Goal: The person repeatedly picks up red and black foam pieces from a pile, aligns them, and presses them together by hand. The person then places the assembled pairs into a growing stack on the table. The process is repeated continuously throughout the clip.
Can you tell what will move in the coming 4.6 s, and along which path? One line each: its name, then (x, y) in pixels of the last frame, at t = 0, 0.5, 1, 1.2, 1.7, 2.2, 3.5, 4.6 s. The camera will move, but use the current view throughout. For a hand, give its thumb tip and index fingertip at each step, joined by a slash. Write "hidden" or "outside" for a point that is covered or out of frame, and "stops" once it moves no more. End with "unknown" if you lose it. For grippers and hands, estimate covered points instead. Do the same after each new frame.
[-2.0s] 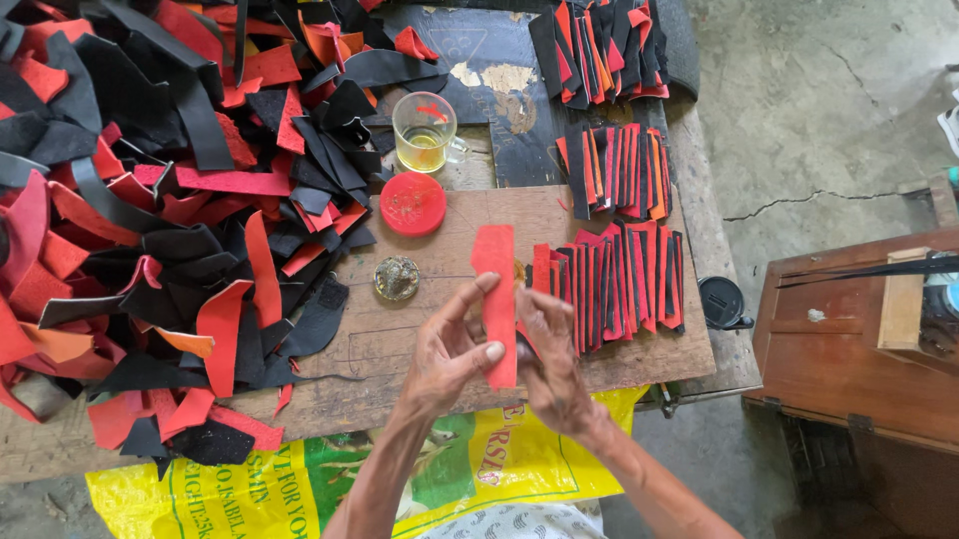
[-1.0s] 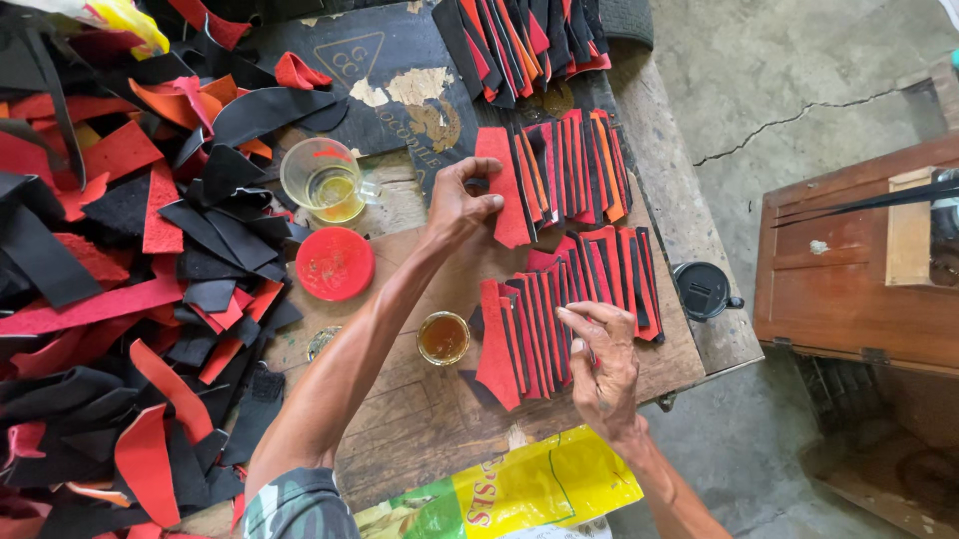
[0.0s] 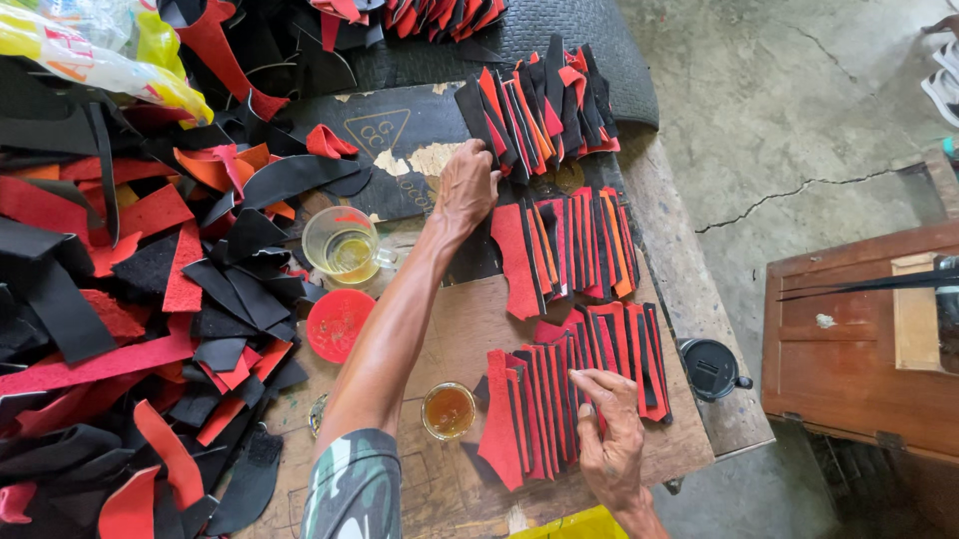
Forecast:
wide black foam strip: (474, 120) (473, 122) (404, 140) (371, 201) (252, 405) (357, 476) outside (394, 526)
left hand: (497, 176)/(487, 167) (488, 170)/(483, 165) (408, 143)/(405, 143) (337, 211)/(340, 203) (273, 480)/(250, 422) (366, 495)/(359, 454) outside/(405, 454) (412, 536)/(393, 442)
right hand: (586, 408)/(576, 375) (584, 412)/(575, 378) (553, 427)/(524, 401) (507, 417)/(461, 399) (484, 425)/(445, 421) (479, 429)/(442, 428) (437, 507)/(423, 444) outside/(425, 501)

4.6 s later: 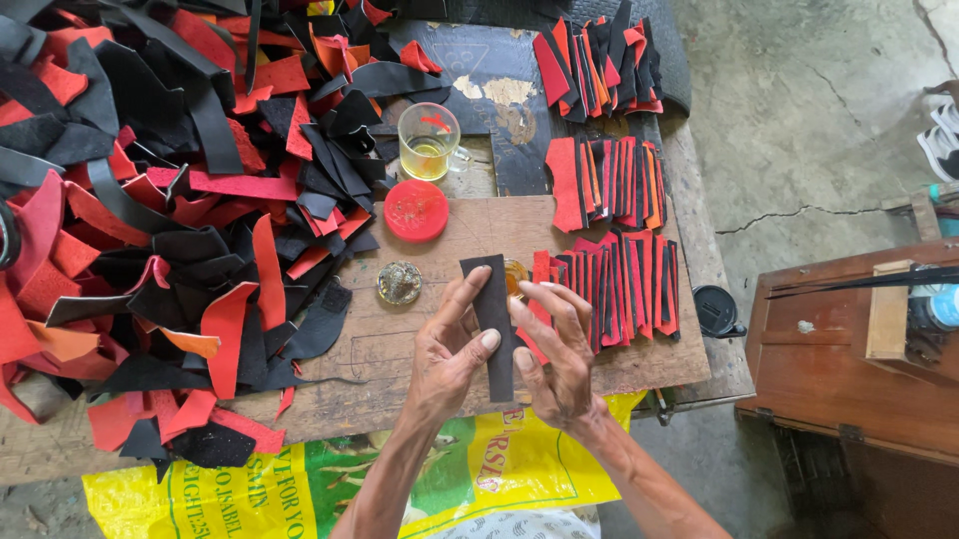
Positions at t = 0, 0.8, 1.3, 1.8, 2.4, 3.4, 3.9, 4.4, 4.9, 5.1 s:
wide black foam strip: (490, 325) (487, 288) (472, 280) (525, 329) (562, 182) stops
crimson tapered foam strip: (550, 69) (550, 69) (550, 69) (550, 69) (550, 69) (560, 56) (547, 31) (507, 173) (569, 284) (569, 288)
left hand: (500, 340)/(486, 274) (501, 326)/(479, 261) (491, 316)/(464, 254) (510, 369)/(527, 298) (558, 182)/(562, 159) (558, 108)/(559, 78) (536, 58)/(536, 57) (493, 129)/(494, 120) (564, 300)/(551, 236) (565, 303)/(553, 237)
right hand: (526, 350)/(517, 310) (526, 362)/(519, 313) (547, 379)/(524, 351) (561, 299)/(552, 248) (542, 303)/(521, 287) (534, 301)/(522, 282) (535, 302)/(522, 283) (538, 291)/(539, 274) (587, 269)/(593, 227) (588, 272)/(593, 230)

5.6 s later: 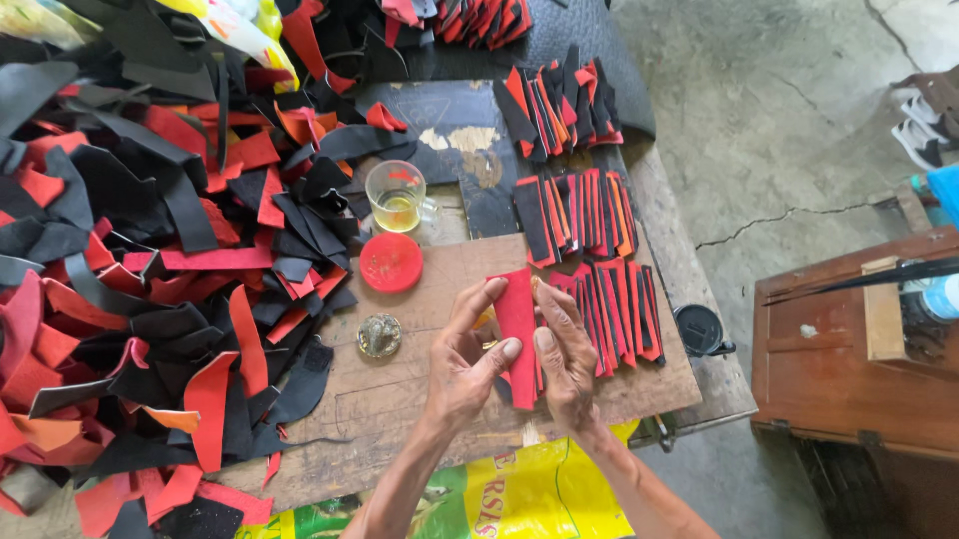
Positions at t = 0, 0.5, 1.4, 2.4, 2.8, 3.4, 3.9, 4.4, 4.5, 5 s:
crimson tapered foam strip: (517, 335) (489, 327) (483, 321) (504, 290) (492, 203) (520, 204) stops
narrow tapered black foam strip: (512, 114) (512, 114) (512, 114) (512, 114) (512, 114) (512, 114) (508, 88) (501, 89) (494, 81) (435, 228)
left hand: (518, 342)/(502, 282) (503, 349)/(479, 286) (492, 348)/(471, 287) (510, 318)/(493, 255) (503, 236)/(480, 184) (518, 211)/(513, 184) (535, 133)/(516, 106) (502, 106)/(501, 114) (489, 85)/(489, 86) (413, 275)/(402, 248)
right hand: (543, 332)/(538, 290) (528, 375)/(517, 333) (528, 365)/(508, 326) (529, 331)/(520, 280) (553, 310)/(531, 283) (586, 301)/(576, 272) (591, 295)/(584, 267) (552, 319)/(542, 290) (528, 333)/(511, 309) (513, 332)/(497, 315)

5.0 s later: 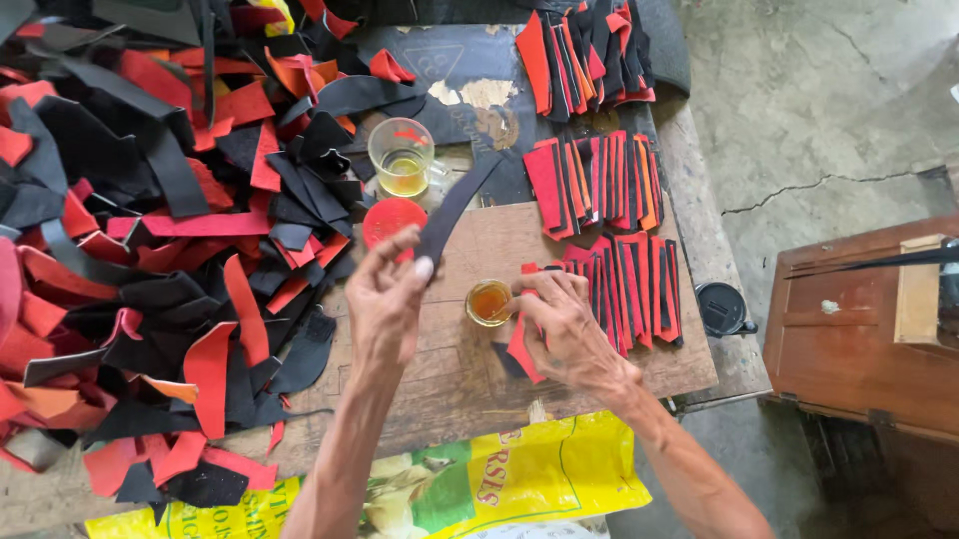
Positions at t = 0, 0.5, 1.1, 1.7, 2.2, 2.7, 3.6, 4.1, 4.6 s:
narrow tapered black foam strip: (451, 213) (428, 304) (451, 309) (451, 324) (494, 368) (493, 364) (473, 318) (467, 307) (460, 306)
left hand: (426, 264)/(415, 233) (438, 349)/(434, 327) (463, 341)/(459, 321) (456, 349)/(454, 314) (495, 390)/(493, 316) (492, 386)/(489, 313) (485, 355)/(456, 267) (484, 343)/(445, 254) (473, 331)/(428, 249)
right hand: (529, 325)/(513, 308) (519, 326)/(484, 316) (523, 320)/(497, 313) (527, 323)/(501, 321) (516, 334)/(519, 286) (518, 344)/(510, 298) (533, 386)/(520, 363) (516, 378)/(502, 335) (509, 395)/(496, 358)

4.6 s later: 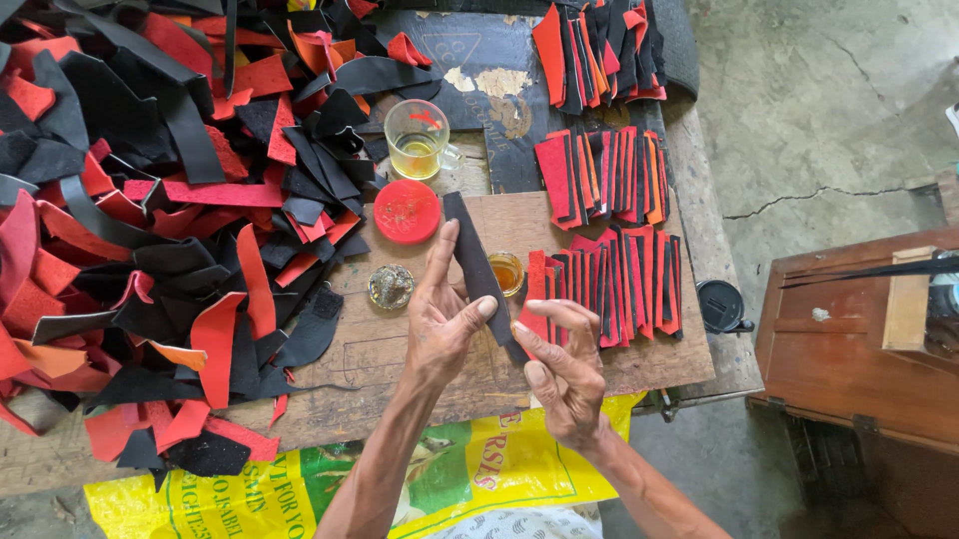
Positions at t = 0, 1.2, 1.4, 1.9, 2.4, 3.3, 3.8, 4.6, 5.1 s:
narrow tapered black foam strip: (481, 279) (517, 319) (528, 339) (529, 330) (506, 284) (553, 183) stops
orange-red pointed foam piece: (548, 52) (548, 52) (548, 52) (548, 52) (548, 52) (548, 52) (548, 52) (526, 27) (421, 262)
left hand: (495, 302)/(451, 222) (518, 359)/(511, 264) (524, 382)/(526, 286) (533, 372)/(523, 276) (523, 319)/(493, 235) (543, 187)/(549, 152) (555, 111)/(549, 93) (527, 46)/(523, 52) (409, 204)/(384, 191)
right hand: (530, 365)/(518, 329) (545, 320)/(536, 262) (561, 310)/(558, 248) (562, 302)/(549, 250) (546, 352)/(532, 298) (614, 293)/(601, 262) (621, 287)/(609, 255) (573, 299)/(557, 280) (535, 298)/(509, 286)

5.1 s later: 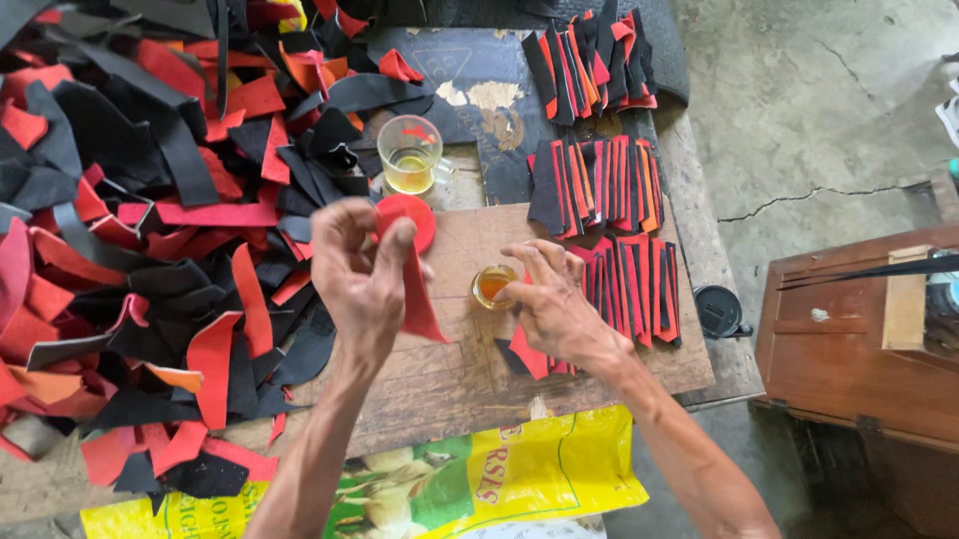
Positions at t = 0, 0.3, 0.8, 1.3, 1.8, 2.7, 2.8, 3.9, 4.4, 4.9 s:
orange-red pointed foam piece: (415, 284) (428, 354) (429, 370) (446, 370) (466, 369) (487, 368) (487, 364) (489, 332) (473, 314) (469, 307)
left hand: (401, 229)/(376, 216) (428, 337)/(418, 294) (433, 362)/(422, 322) (452, 370)/(440, 323) (468, 379)/(464, 316) (492, 379)/(483, 308) (493, 375)/(481, 304) (506, 392)/(489, 294) (499, 370)/(466, 278) (493, 357)/(459, 275)
right hand: (530, 312)/(504, 301) (529, 309)/(503, 304) (529, 311)/(489, 293) (528, 320)/(501, 310) (528, 329)/(510, 315) (511, 358)/(506, 308) (511, 358)/(503, 313) (518, 371)/(514, 311) (515, 390)/(514, 358) (523, 403)/(512, 368)

